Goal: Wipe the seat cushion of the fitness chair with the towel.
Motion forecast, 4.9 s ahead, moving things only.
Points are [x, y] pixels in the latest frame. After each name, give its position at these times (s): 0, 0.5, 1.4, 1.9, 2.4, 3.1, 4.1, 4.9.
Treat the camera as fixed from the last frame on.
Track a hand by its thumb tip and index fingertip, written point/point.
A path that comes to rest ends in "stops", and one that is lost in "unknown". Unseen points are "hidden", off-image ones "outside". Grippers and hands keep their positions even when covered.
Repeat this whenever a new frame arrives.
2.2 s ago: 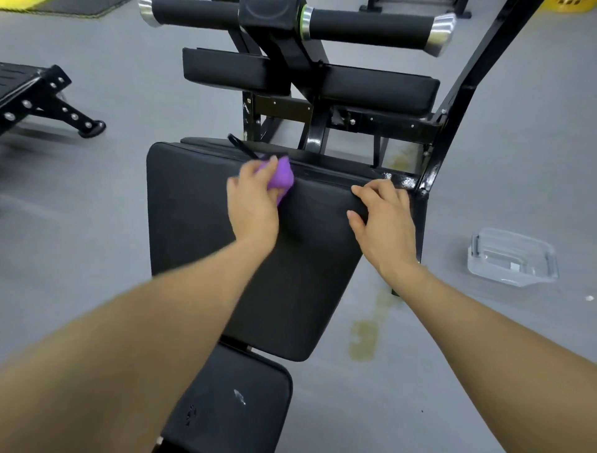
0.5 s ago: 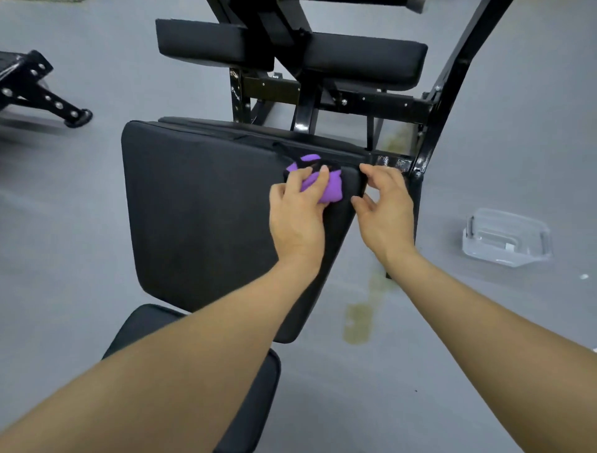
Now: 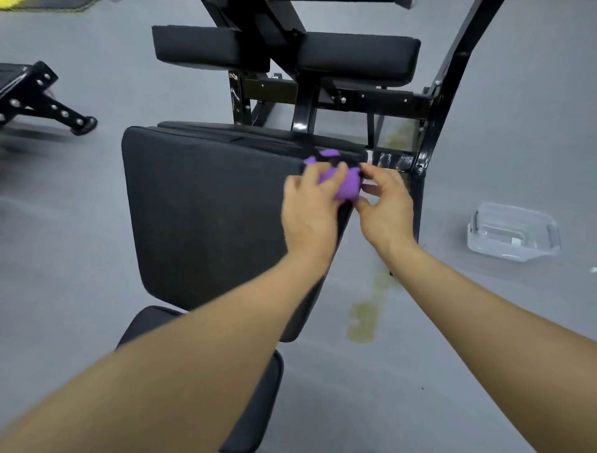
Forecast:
purple towel with black loop: [335, 177] [313, 193] [307, 178] [314, 222] [315, 220] [304, 270] [321, 222] [333, 204]
left hand: [344, 187]/[342, 164] [319, 216]/[321, 181] [299, 191]/[299, 160] [321, 229]/[316, 213] [315, 237]/[318, 208] [304, 273]/[312, 251] [324, 228]/[330, 206] [333, 203]/[340, 193]
right hand: [360, 198]/[359, 163] [351, 213]/[360, 164] [354, 219]/[358, 165] [352, 218]/[360, 162] [353, 215]/[358, 164] [346, 210]/[354, 173] [344, 208]/[355, 170] [336, 232]/[352, 196]

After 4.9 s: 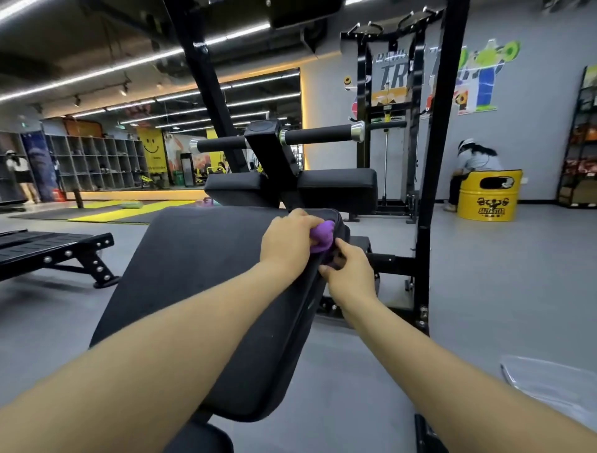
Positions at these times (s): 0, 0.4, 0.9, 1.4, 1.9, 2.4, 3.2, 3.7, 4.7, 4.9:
purple towel with black loop: [318, 236] [287, 294] [285, 316] [275, 329] [254, 308] [243, 313] [209, 346] [263, 334] [260, 388] [246, 420]
left hand: [317, 232]/[324, 227] [281, 299]/[292, 274] [283, 316]/[295, 289] [270, 332]/[283, 306] [251, 313]/[259, 287] [239, 317]/[245, 292] [202, 343]/[204, 324] [256, 334]/[263, 312] [261, 388]/[271, 360] [246, 422]/[265, 392]
right hand: [322, 267]/[335, 237] [319, 279]/[328, 248] [320, 280]/[332, 250] [306, 300]/[315, 267] [310, 300]/[323, 266] [298, 324]/[308, 289] [295, 341]/[305, 304] [303, 325]/[304, 306] [294, 349]/[298, 315] [282, 366]/[282, 330]

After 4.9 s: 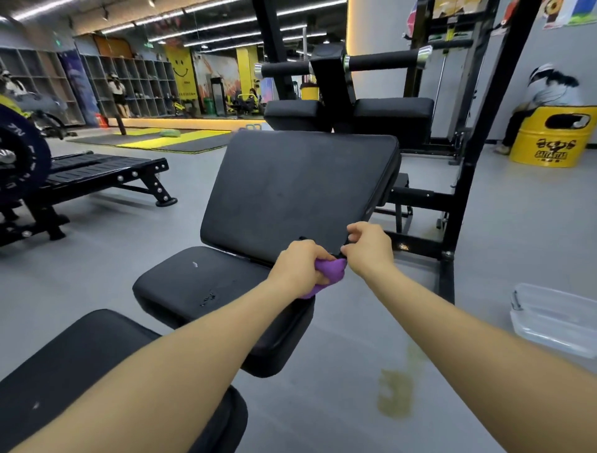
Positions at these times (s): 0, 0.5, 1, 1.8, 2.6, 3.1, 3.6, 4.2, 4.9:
purple towel with black loop: [326, 274] [181, 264] [195, 258] [202, 244] [178, 269] [166, 273] [187, 266] [209, 259] [215, 271]
left hand: [326, 274]/[337, 260] [180, 264]/[189, 259] [190, 258]/[193, 254] [198, 246]/[199, 240] [178, 265]/[181, 252] [165, 271]/[168, 258] [180, 267]/[185, 258] [204, 258]/[210, 247] [215, 271]/[221, 258]
right hand: [349, 246]/[348, 225] [231, 269]/[234, 261] [214, 277]/[223, 259] [214, 279]/[225, 263] [215, 278]/[227, 263] [215, 279]/[226, 264] [215, 278]/[225, 262] [244, 297]/[248, 268] [242, 299]/[252, 276]

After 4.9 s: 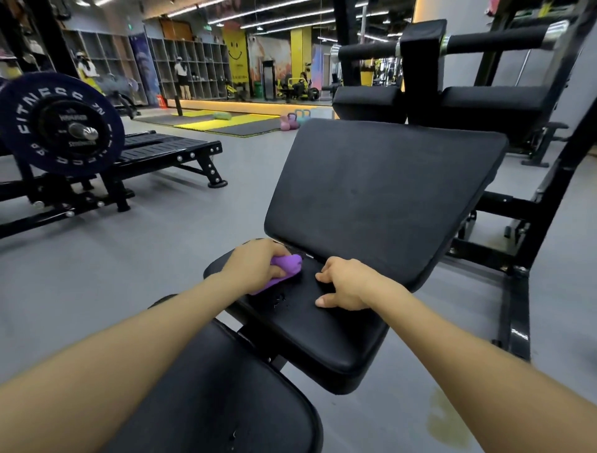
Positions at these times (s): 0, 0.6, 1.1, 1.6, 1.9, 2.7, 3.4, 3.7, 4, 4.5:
purple towel with black loop: [283, 268] [285, 263] [276, 272] [267, 267] [262, 256] [301, 276] [330, 282] [313, 252] [332, 282] [329, 270]
left hand: [284, 268]/[289, 255] [287, 263]/[290, 247] [278, 271]/[280, 253] [266, 271]/[266, 251] [261, 258]/[257, 246] [301, 277]/[294, 262] [330, 281]/[327, 264] [309, 255]/[305, 247] [336, 280]/[332, 265] [331, 271]/[329, 255]
right hand: [312, 302]/[320, 277] [314, 300]/[318, 276] [315, 302]/[320, 276] [315, 298]/[320, 280] [312, 298]/[318, 282] [378, 269]/[361, 258] [386, 281]/[368, 271] [384, 282]/[368, 270] stops

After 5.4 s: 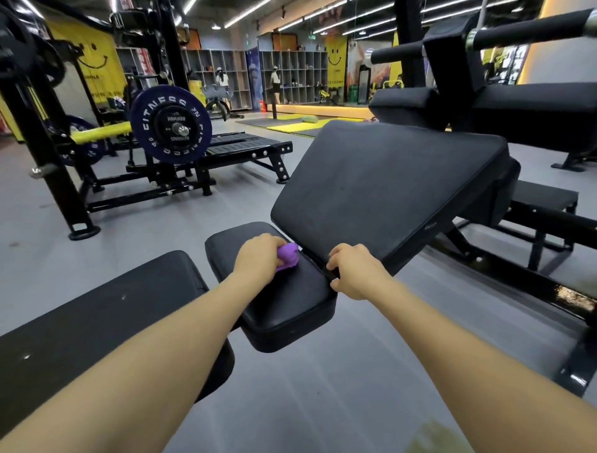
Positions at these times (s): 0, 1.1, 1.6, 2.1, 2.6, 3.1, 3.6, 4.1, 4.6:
purple towel with black loop: [285, 256] [254, 248] [257, 249] [301, 290] [326, 299] [302, 313] [303, 309] [333, 301] [289, 285]
left hand: [285, 256]/[285, 248] [255, 249]/[250, 249] [256, 252]/[254, 246] [303, 288]/[311, 271] [327, 295]/[332, 282] [302, 306]/[321, 291] [300, 305]/[317, 289] [328, 295]/[340, 280] [288, 286]/[294, 271]
right hand: [333, 279]/[330, 264] [294, 291]/[293, 275] [294, 292]/[295, 276] [374, 269]/[359, 262] [370, 268]/[356, 261] [372, 269]/[357, 260] [372, 269]/[358, 259] [368, 269]/[357, 260] [368, 273]/[353, 266]

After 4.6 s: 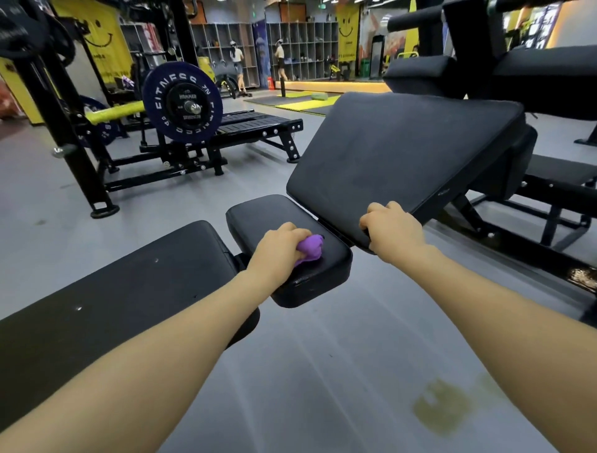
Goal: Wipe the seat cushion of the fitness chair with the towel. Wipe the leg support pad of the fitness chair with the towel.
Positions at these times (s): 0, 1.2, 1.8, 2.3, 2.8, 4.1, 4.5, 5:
purple towel with black loop: [308, 248] [276, 240] [278, 240] [185, 272] [197, 231] [221, 239] [223, 227] [227, 233]
left hand: [307, 248]/[312, 235] [272, 242]/[273, 234] [277, 240]/[281, 226] [186, 270]/[192, 259] [198, 230]/[201, 226] [218, 240]/[224, 228] [218, 229]/[220, 224] [228, 233]/[222, 223]
right hand: [382, 236]/[368, 230] [322, 267]/[314, 250] [326, 266]/[315, 253] [223, 253]/[220, 246] [216, 265]/[216, 255] [246, 248]/[250, 233] stops

